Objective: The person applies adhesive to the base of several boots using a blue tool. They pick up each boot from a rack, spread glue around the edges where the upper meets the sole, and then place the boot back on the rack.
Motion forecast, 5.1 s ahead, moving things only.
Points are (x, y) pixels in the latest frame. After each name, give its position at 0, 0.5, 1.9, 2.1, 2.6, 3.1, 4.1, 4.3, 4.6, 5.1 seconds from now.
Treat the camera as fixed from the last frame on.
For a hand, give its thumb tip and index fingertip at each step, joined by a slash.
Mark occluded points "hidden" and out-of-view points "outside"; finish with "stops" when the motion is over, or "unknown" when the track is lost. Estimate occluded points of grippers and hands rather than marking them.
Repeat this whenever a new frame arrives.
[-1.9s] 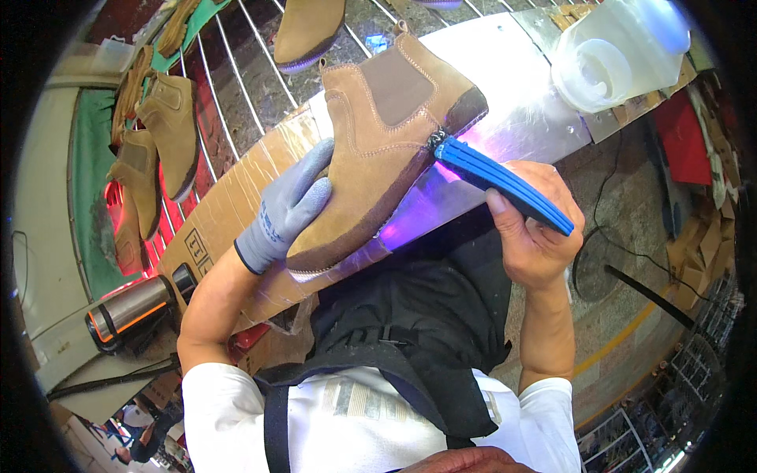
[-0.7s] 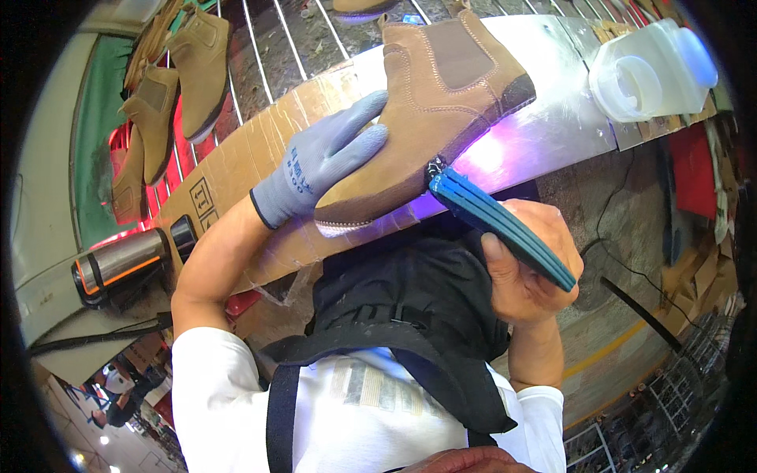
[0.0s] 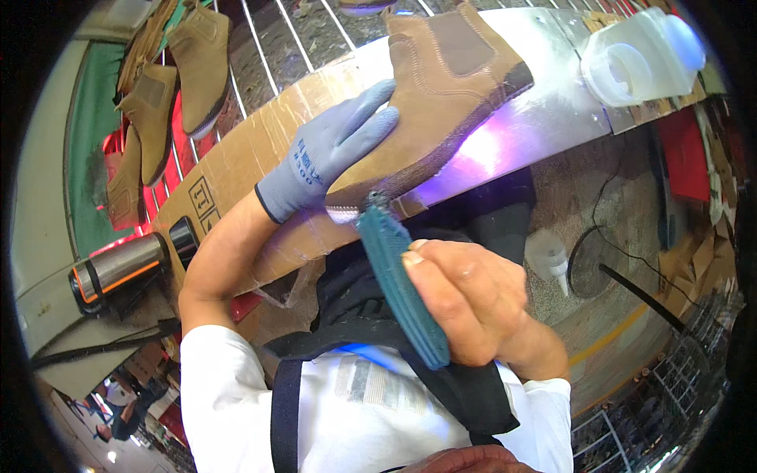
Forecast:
tan suede ankle boot: (435, 104) (467, 83) (404, 87) (379, 82) (369, 97) (378, 98) (396, 90) (392, 93) (387, 94) (437, 98)
blue glue brush: (400, 281) (668, 106) (604, 102) (580, 77) (566, 90) (603, 115) (601, 152) (589, 165) (584, 166) (650, 85)
left hand: (371, 154)/(395, 110) (468, 138)/(492, 7) (319, 79)/outside (300, 54)/(336, 4) (294, 77)/(332, 16) (300, 121)/(347, 13) (329, 165)/(337, 47) (329, 168)/(338, 50) (355, 166)/(330, 72) (435, 104)/(437, 45)
right hand: (420, 283)/(425, 250) (669, 104)/(664, 107) (633, 119)/(609, 83) (608, 94)/(582, 59) (594, 107)/(566, 76) (614, 151)/(603, 99) (587, 159)/(613, 109) (576, 179)/(605, 123) (581, 170)/(607, 124) (648, 82)/(645, 88)

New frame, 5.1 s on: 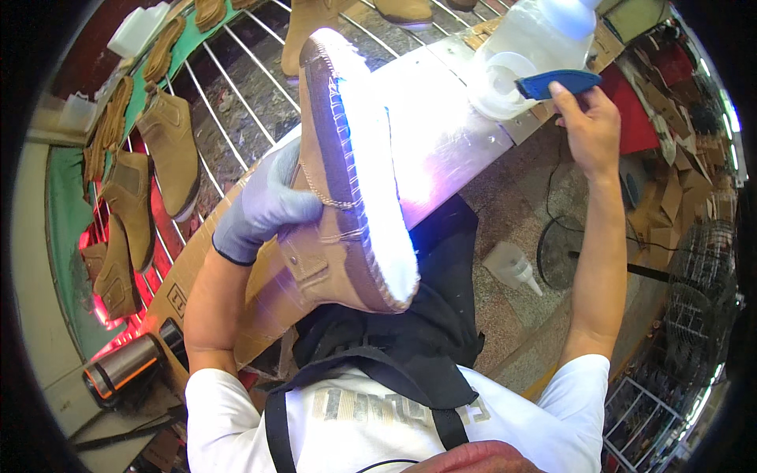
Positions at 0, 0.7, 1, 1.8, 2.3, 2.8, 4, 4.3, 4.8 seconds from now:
tan suede ankle boot: (343, 189) (334, 199) (324, 208) (310, 214) (301, 217) (288, 219) (279, 230) (286, 229) (284, 224)
blue glue brush: (558, 84) (552, 104) (505, 110) (461, 120) (415, 203) (394, 210) (400, 250) (391, 219) (393, 238)
left hand: (334, 206)/(339, 130) (317, 179)/(325, 133) (312, 189)/(323, 137) (296, 212)/(308, 152) (281, 192)/(297, 141) (263, 181)/(288, 150) (255, 194)/(275, 162) (261, 195)/(267, 159) (262, 191)/(268, 158)
right hand: (554, 83)/(554, 89) (560, 105)/(548, 105) (521, 118)/(513, 100) (463, 144)/(459, 111) (406, 213)/(407, 179) (412, 231)/(400, 190) (401, 262)/(399, 232) (394, 232)/(391, 203) (390, 246)/(379, 221)

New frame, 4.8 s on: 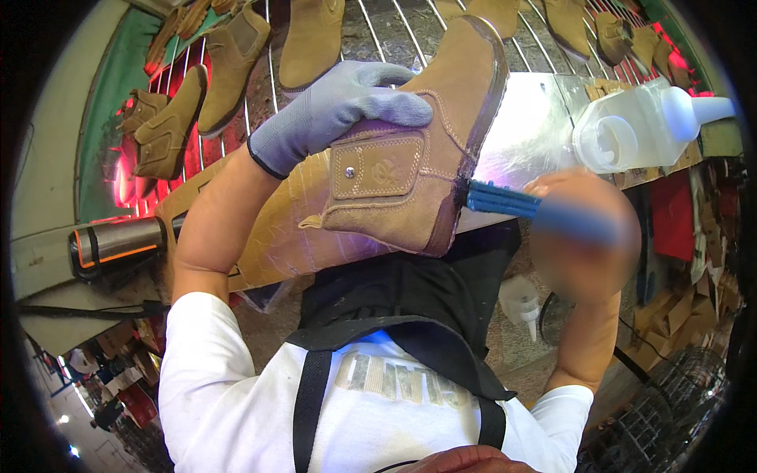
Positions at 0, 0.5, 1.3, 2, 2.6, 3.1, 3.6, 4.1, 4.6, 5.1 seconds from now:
tan suede ankle boot: (412, 154) (405, 154) (395, 149) (393, 147) (379, 132) (385, 117) (393, 94) (389, 81) (386, 87) (385, 110)
blue glue brush: (542, 209) (539, 210) (524, 211) (527, 210) (518, 247) (508, 272) (490, 247) (478, 228) (474, 248) (492, 251)
left hand: (424, 110)/(416, 89) (414, 114)/(420, 90) (386, 127)/(412, 88) (382, 124)/(405, 92) (361, 101)/(383, 63) (359, 43)/(381, 42) (353, 41)/(378, 33) (347, 45)/(381, 32) (341, 48)/(371, 39) (341, 69)/(371, 42)
right hand: (530, 216)/(542, 189) (536, 208)/(546, 184) (518, 223)/(523, 193) (516, 222)/(521, 194) (519, 257)/(518, 211) (511, 274)/(521, 229) (507, 243)/(518, 217) (503, 224)/(496, 209) (486, 236)/(490, 218) (496, 251)/(503, 218)

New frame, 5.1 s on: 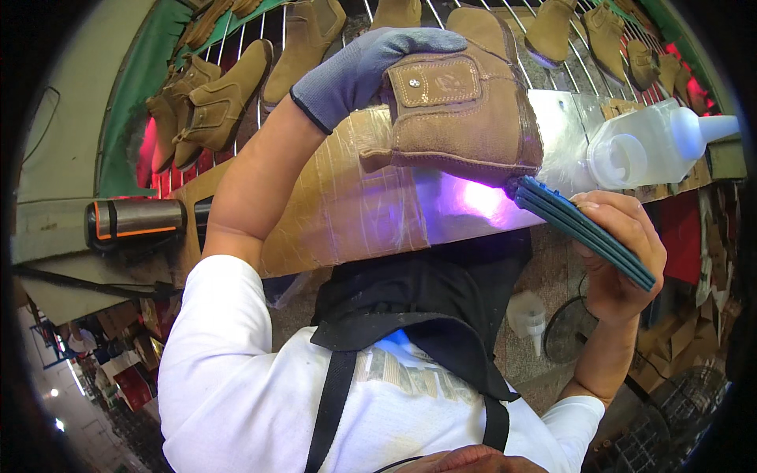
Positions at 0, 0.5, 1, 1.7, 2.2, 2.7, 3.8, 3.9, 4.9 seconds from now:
tan suede ankle boot: (464, 109) (456, 122) (430, 147) (472, 44) (470, 32) (509, 28) stops
blue glue brush: (581, 229) (578, 200) (571, 117) (582, 163) (560, 174) (574, 164) (577, 166) (574, 166) (570, 175)
tan suede ankle boot: (303, 47) (303, 47) (303, 47) (303, 47) (303, 47) (303, 47) (303, 47) (303, 47) (319, 33)
left hand: (443, 63)/(466, 45) (446, 73)/(470, 54) (410, 105)/(441, 104) (486, 4)/(484, 13) (503, 15)/(479, 6) (481, 121)/(487, 97) (432, 143)/(434, 126) (431, 144)/(435, 129) outside/(306, 5)
right hand: (581, 231)/(593, 202) (580, 218)/(586, 191) (574, 128)/(564, 121) (588, 175)/(574, 167) (564, 178)/(556, 175) (581, 171)/(568, 167) (587, 174)/(574, 166) (587, 176)/(573, 167) (582, 183)/(570, 175)

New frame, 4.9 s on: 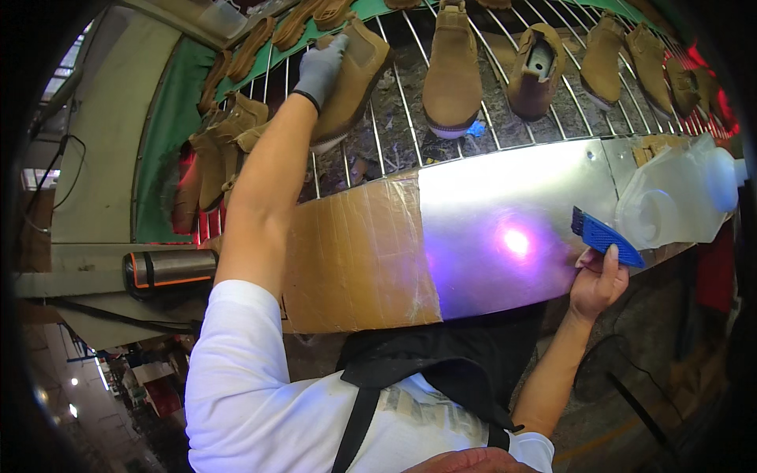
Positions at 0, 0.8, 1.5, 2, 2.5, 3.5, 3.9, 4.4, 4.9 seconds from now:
blue glue brush: (607, 238) (611, 242) (609, 241) (606, 237) (607, 237) (610, 235) (610, 236) (619, 248) (654, 281)
tan suede ankle boot: (352, 80) (349, 80) (364, 63) (392, 69) (384, 83) (327, 160) (322, 169) (331, 160) (401, 114)
left hand: (348, 40)/(336, 52) (338, 41)/(343, 43) (328, 35)/(340, 27) (297, 29)/(334, 10) (304, 46)/(340, 36) (277, 68)/(322, 99) (263, 79)/(310, 110) (285, 64)/(326, 96) (356, 34)/(391, 57)
right hand: (618, 248)/(607, 237) (621, 256)/(615, 238) (616, 251)/(608, 239) (613, 247)/(603, 238) (615, 248)/(605, 239) (620, 249)/(608, 237) (620, 249)/(608, 236) (621, 258)/(617, 245) (653, 293)/(648, 278)

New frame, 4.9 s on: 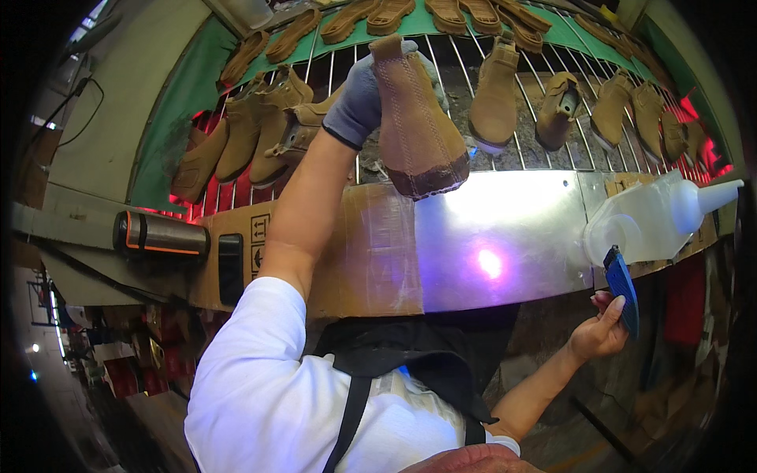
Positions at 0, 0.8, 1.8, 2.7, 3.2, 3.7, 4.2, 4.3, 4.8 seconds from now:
blue glue brush: (621, 290) (615, 288) (601, 279) (595, 279) stops
tan suede ankle boot: (416, 124) (416, 122) (401, 128) (349, 154) (358, 143) (438, 121) (442, 133) (437, 133) (407, 138)
left hand: (395, 47)/(419, 73) (396, 49)/(419, 74) (408, 51)/(425, 80) (356, 58)/(383, 93) (363, 49)/(390, 82) (439, 71)/(448, 60) (458, 62)/(466, 80) (453, 57)/(460, 86) (415, 52)/(444, 92)
right hand: (621, 299)/(616, 288) (616, 299)/(613, 288) (603, 289)/(598, 277) (598, 290)/(593, 277) (600, 290)/(595, 279) (601, 291)/(595, 279) (600, 293)/(596, 283) (598, 293)/(595, 282) (595, 291)/(591, 279)

